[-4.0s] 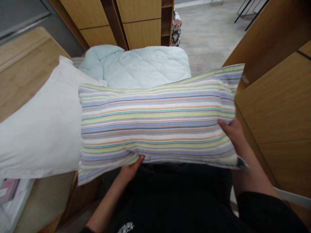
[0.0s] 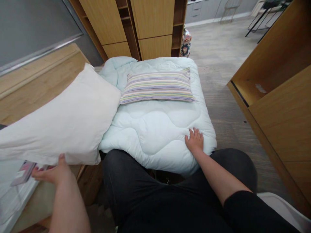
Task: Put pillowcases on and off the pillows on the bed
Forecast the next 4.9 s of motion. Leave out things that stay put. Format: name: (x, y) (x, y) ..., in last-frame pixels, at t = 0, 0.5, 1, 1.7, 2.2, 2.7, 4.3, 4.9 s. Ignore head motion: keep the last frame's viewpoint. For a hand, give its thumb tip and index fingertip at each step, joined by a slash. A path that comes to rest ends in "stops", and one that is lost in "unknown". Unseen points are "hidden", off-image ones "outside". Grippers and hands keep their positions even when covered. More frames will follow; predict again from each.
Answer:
white pillowcase: hidden (73, 106) (161, 133) (165, 142) (220, 173) (212, 180) (239, 167) (246, 162)
white pillow: hidden (73, 106) (161, 133) (165, 142) (220, 173) (212, 180) (239, 167) (246, 162)
right hand: (187, 136)/(190, 130) (187, 136)/(190, 129) (204, 163)/(200, 156) (196, 150)/(200, 145) (292, 142)/(294, 143) (221, 146)/(228, 138) (155, 171)/(155, 170) (154, 170)/(151, 170)

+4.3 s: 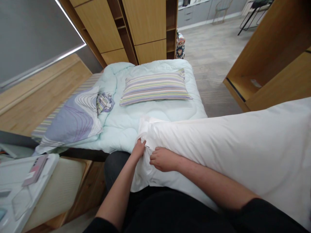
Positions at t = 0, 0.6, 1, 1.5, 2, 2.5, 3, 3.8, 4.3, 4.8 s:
white pillowcase: (226, 152) (232, 150) (228, 156) (213, 162) (205, 159) (217, 150) (215, 151) (207, 159) (209, 159) (228, 156)
white pillow: (226, 152) (232, 150) (228, 156) (213, 162) (205, 159) (217, 150) (215, 151) (207, 159) (209, 159) (213, 159)
right hand: (154, 166)/(154, 165) (153, 165)/(151, 165) (160, 150)/(154, 147) (147, 136)/(143, 120) (161, 113)/(158, 113) (142, 153)/(134, 145) (152, 139)/(145, 135) (158, 139)/(167, 133) (196, 126)/(205, 130) (173, 140)/(168, 131)

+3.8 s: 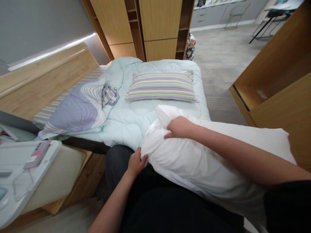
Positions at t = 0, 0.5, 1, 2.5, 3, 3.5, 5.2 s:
white pillowcase: (211, 162) (214, 163) (237, 162) (187, 150) (192, 155) (197, 161) (195, 167)
white pillow: (211, 162) (214, 163) (220, 163) (155, 140) (149, 139) (142, 137) hidden
left hand: (146, 152)/(144, 153) (148, 143)/(148, 152) unknown
right hand: (163, 137)/(172, 132) (206, 129)/(215, 134) (181, 140)/(177, 130) (292, 146)/(283, 158) unknown

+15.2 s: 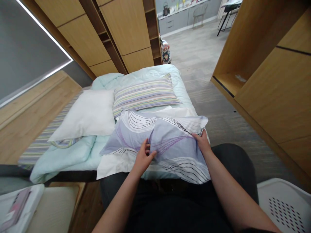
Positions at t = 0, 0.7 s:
purple wave-patterned pillow: (160, 142) (152, 144)
left hand: (155, 151)/(150, 140) (163, 161)/(162, 163)
right hand: (192, 132)/(200, 123) (181, 155)/(187, 159)

